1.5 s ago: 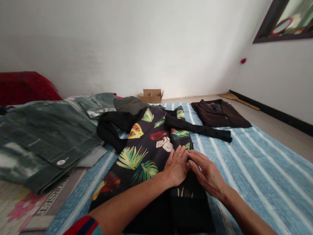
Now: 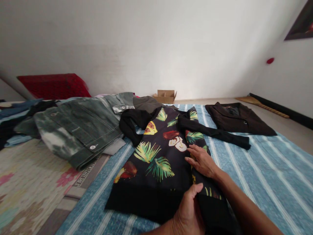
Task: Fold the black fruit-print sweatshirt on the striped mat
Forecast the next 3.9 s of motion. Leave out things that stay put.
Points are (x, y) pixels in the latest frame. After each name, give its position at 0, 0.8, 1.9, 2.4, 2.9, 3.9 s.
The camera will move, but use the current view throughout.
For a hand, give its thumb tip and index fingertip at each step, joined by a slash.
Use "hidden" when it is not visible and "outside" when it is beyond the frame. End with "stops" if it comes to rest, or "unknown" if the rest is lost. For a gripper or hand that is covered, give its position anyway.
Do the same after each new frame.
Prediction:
black fruit-print sweatshirt: (170, 157) (170, 150) (170, 150) (167, 143) stops
left hand: (201, 185)/(214, 191) (179, 169)/(180, 161) (177, 177)/(180, 163) (201, 140)/(195, 129) (204, 144)/(197, 135) (205, 144)/(197, 135)
right hand: (187, 159)/(186, 151) (185, 160)/(187, 149) (191, 152)/(185, 147) (195, 125)/(192, 127) (188, 118)/(187, 116) (185, 116)/(186, 114)

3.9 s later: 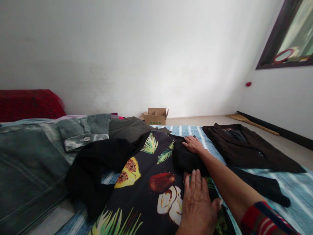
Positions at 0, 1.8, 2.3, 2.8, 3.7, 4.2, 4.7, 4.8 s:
black fruit-print sweatshirt: (159, 202) (156, 228) outside (159, 223) (159, 215) (160, 218) (162, 222) (163, 222)
left hand: (223, 202)/(205, 178) (223, 198)/(203, 178) (220, 199)/(211, 176) (212, 193)/(214, 192) (206, 192)/(203, 176) (186, 169)/(186, 164) (183, 164)/(182, 161) (187, 169)/(184, 163)
right hand: (183, 143)/(184, 140) (227, 161)/(232, 162) (250, 210)/(257, 215) (211, 183)/(216, 196) (191, 144)/(192, 147) (190, 153)/(190, 155) (195, 157)/(200, 157) (196, 156)/(199, 157)

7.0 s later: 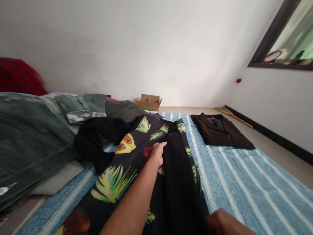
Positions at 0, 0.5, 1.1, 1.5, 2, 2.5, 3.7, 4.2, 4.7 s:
black fruit-print sweatshirt: (154, 176) (152, 174) (151, 175) (151, 175) (150, 188) (143, 186) (141, 180) (142, 178) (150, 178)
left hand: (169, 143)/(167, 143) (168, 144)/(166, 141) (174, 148)/(172, 140) (175, 152)/(170, 142) (144, 170)/(143, 164) (96, 214)/(89, 214) (92, 219)/(95, 216) (88, 218)/(95, 216) (109, 230)/(126, 200)
right hand: outside (173, 131)/(169, 131) (171, 134)/(169, 133) (170, 138)/(168, 136) (167, 143)/(167, 138) (151, 148)/(150, 146) (111, 125)/(114, 124) unknown

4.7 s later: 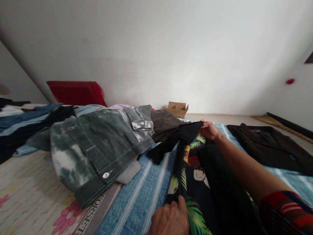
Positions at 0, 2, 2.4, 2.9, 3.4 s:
black fruit-print sweatshirt: (202, 183) (213, 201) (216, 199) stops
left hand: (176, 220)/(181, 198) outside outside outside outside
right hand: (201, 127)/(203, 124) (225, 140)/(225, 135) (215, 217)/(213, 216) outside outside

